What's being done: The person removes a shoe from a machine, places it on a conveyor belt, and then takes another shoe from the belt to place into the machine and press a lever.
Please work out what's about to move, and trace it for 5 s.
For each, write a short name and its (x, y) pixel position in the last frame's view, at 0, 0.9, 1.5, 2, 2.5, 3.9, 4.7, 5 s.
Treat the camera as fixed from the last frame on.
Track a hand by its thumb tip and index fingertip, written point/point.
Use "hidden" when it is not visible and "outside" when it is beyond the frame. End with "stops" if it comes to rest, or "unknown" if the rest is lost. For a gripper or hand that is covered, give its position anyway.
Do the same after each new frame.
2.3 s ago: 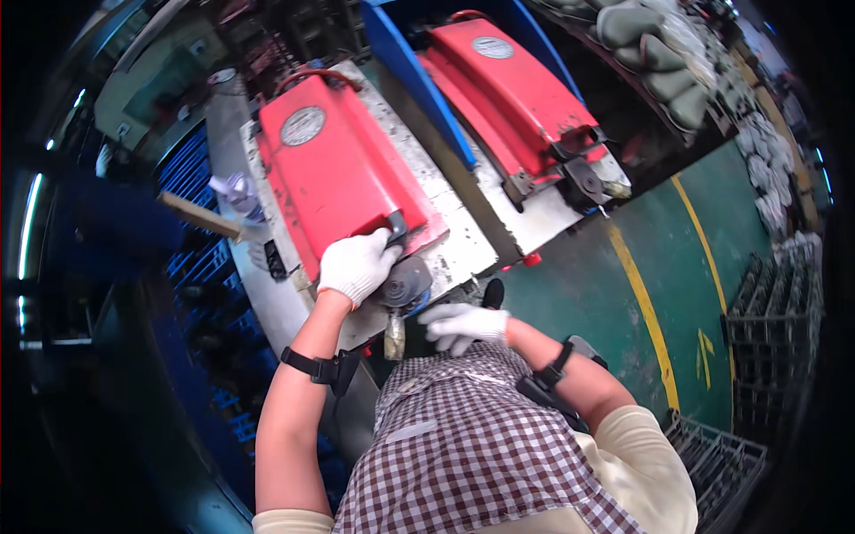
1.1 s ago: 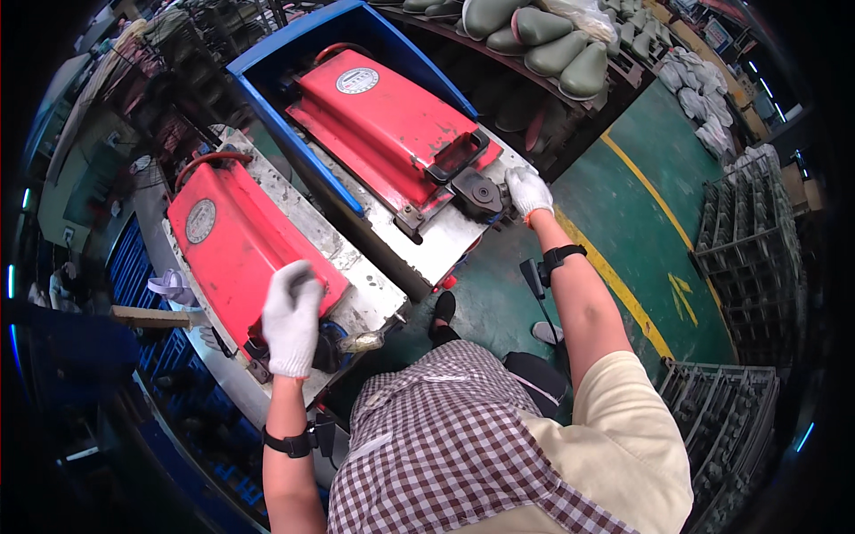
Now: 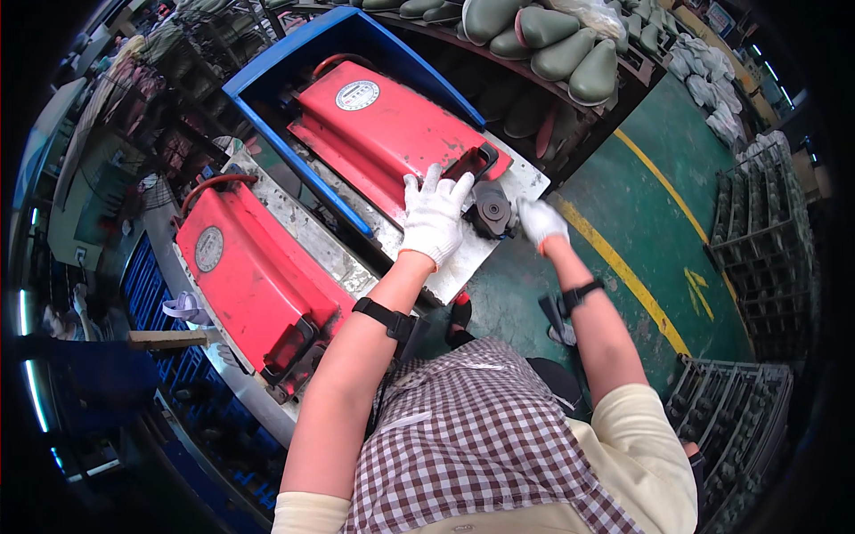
red press lid with black handle: (394, 136) (404, 16) (367, 24) (367, 24) (367, 24) (367, 24) (367, 24) hidden
black leather shoe on last: hidden (406, 154) (405, 243) (376, 332) (333, 349) (276, 390) (256, 450) (291, 472)
left hand: (459, 209)/(472, 173) (375, 76)/(358, 30) (273, 239)/(284, 219) (256, 318)/(275, 280) (246, 355)/(249, 322) (288, 426)/(286, 386) (309, 472)/(280, 446) (306, 485)/(299, 464)
right hand: (526, 201)/(528, 211) (407, 179)/(408, 139) (478, 246)/(450, 232) (458, 298)/(426, 313) (395, 326)/(352, 366) (326, 391)/(308, 365) (291, 431)/(288, 419) (295, 379)/(285, 372)

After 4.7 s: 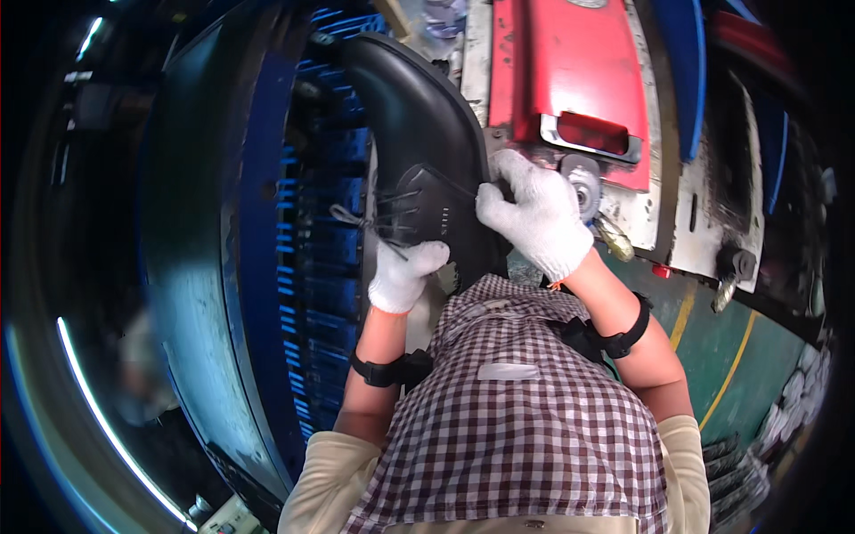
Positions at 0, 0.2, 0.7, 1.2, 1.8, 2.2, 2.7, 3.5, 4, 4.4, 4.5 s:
black leather shoe on last: (425, 167) (390, 225) (294, 183) (346, 157) stops
left hand: (442, 252)/(433, 190) (383, 250)/(393, 220) (296, 184)/(286, 185) (374, 208)/(353, 202) (389, 213)/(377, 217) (441, 229)/(396, 210) (431, 250)/(390, 237) (381, 213)/(353, 216) (402, 252)/(381, 248) (401, 265)/(394, 263) (399, 262)/(392, 264)
right hand: (487, 194)/(493, 180) (572, 165)/(564, 147) (606, 230)/(611, 199) (604, 230)/(608, 199) (598, 222)/(605, 212) (616, 221)/(622, 215) (616, 219)/(626, 211) stops

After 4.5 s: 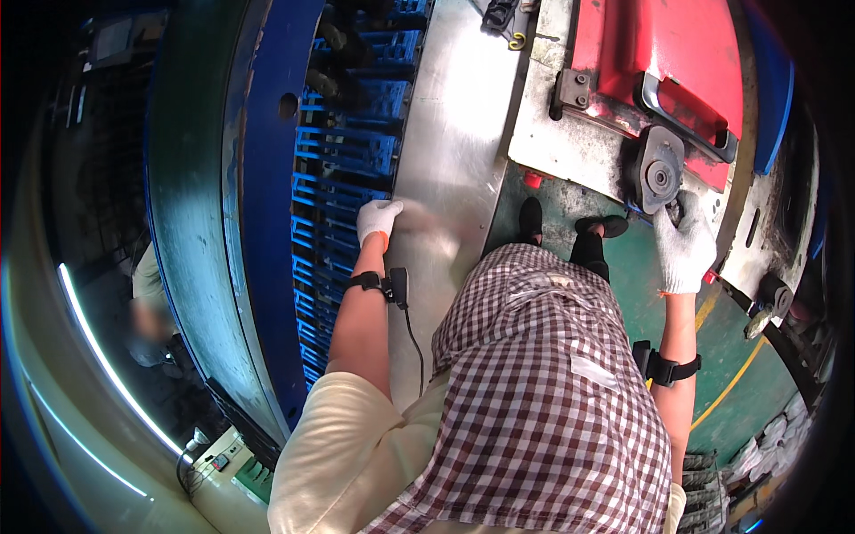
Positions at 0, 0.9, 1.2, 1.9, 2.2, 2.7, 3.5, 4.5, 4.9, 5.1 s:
black leather shoe on last: hidden hidden hidden (315, 264) (320, 264) (306, 263) (786, 170) (812, 156) (803, 169) (789, 232)
left hand: (399, 204)/(393, 205) (403, 204)/(394, 204) (401, 206)/(387, 205) (334, 244)/(330, 273) (335, 256)/(324, 257) (308, 265)/(315, 257) (784, 222)/(759, 167) unknown
right hand: (658, 204)/(674, 196) (661, 201)/(675, 194) (660, 204)/(673, 196) (659, 202)/(674, 194) (671, 207)/(686, 200) (668, 212)/(681, 201) (786, 284)/(804, 205) (793, 199)/(805, 169) (791, 199)/(811, 177) (795, 246)/(816, 244)

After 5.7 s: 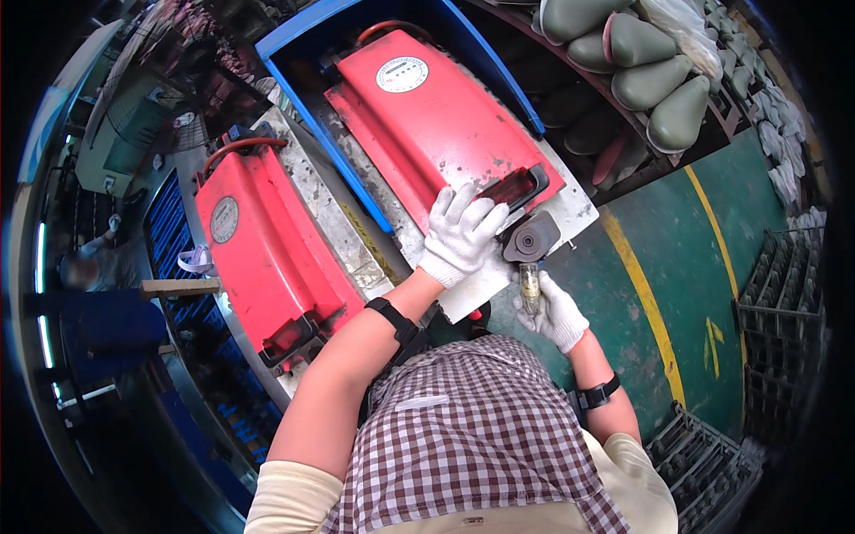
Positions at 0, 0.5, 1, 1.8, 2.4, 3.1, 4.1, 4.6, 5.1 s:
left hand: (486, 230)/(507, 206) (489, 226)/(509, 206) (376, 423)/(378, 417) (398, 459)/(400, 453) (411, 474)/(417, 469) (398, 487)/(403, 479) (324, 333)/(313, 325) (338, 322)/(324, 327) (338, 320)/(328, 321)
right hand: (547, 269)/(519, 274) (596, 232)/(584, 238) (560, 418)/(547, 405) (516, 361)/(498, 350) (511, 351)/(496, 343) (565, 410)/(555, 402) (373, 364)/(382, 343) (359, 365)/(368, 346) (361, 362)/(364, 345)

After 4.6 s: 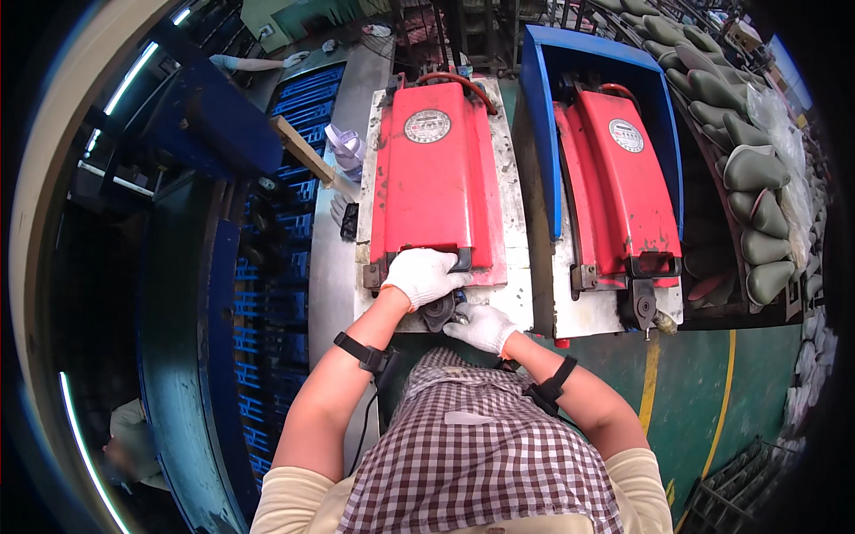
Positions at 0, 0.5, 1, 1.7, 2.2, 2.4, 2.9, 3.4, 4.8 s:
red press lid with black handle: (434, 180) (434, 180) (434, 180) (438, 184) (461, 140) (448, 94) (507, 90) stops
metal latch with taped lever: (440, 310) (444, 310) (445, 310) (443, 309) (422, 329) stops
black leather shoe on last: hidden hidden hidden hidden hidden (422, 202) (437, 256) (407, 302) (373, 320)
left hand: (470, 279)/(446, 276) (476, 278)/(453, 274) (478, 279)/(456, 275) (473, 273)/(454, 266) (435, 151)/(422, 89) (416, 133)/(401, 73) (346, 249)/(345, 227) (350, 248)/(370, 241) (346, 289)/(384, 273)
right hand: (446, 329)/(457, 319) (452, 328)/(458, 316) (454, 330)/(465, 316) (412, 345)/(430, 357) (437, 231)/(466, 201) (424, 221)/(446, 183) (495, 256)/(470, 242) (493, 310)/(452, 307) (452, 341)/(442, 300)

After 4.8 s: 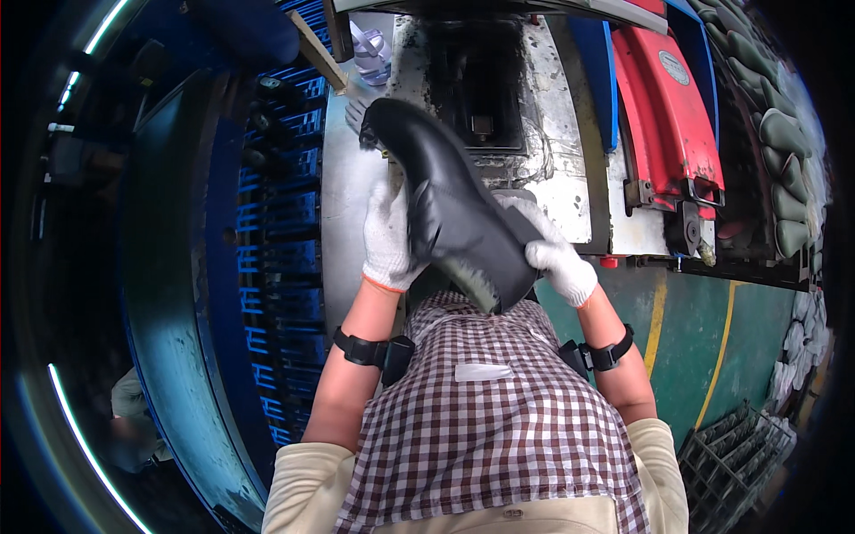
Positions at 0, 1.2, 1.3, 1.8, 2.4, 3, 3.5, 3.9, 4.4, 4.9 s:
black leather shoe on last: (454, 207) (443, 191) (430, 189) (300, 222) (267, 217) (268, 225) stops
black leather shoe on last: hidden hidden hidden hidden hidden (287, 369) (279, 373) (281, 362) (299, 329) (446, 109)
left hand: (387, 183)/(433, 165) (370, 196)/(413, 163) (353, 205)/(414, 164) (320, 246)/(323, 235) (282, 231)/(257, 241) (273, 375)/(287, 384) (284, 376)/(287, 369) (275, 351)/(287, 348) (300, 347)/(306, 338) (408, 159)/(379, 134)
right hand: (528, 243)/(504, 199) (519, 227)/(486, 222) (518, 214)/(480, 213) (460, 209)/(458, 191) (473, 212)/(471, 199) (478, 209)/(473, 198) (467, 215)/(473, 206) (466, 210)/(469, 203) (463, 212)/(469, 204) (464, 147)/(474, 101)

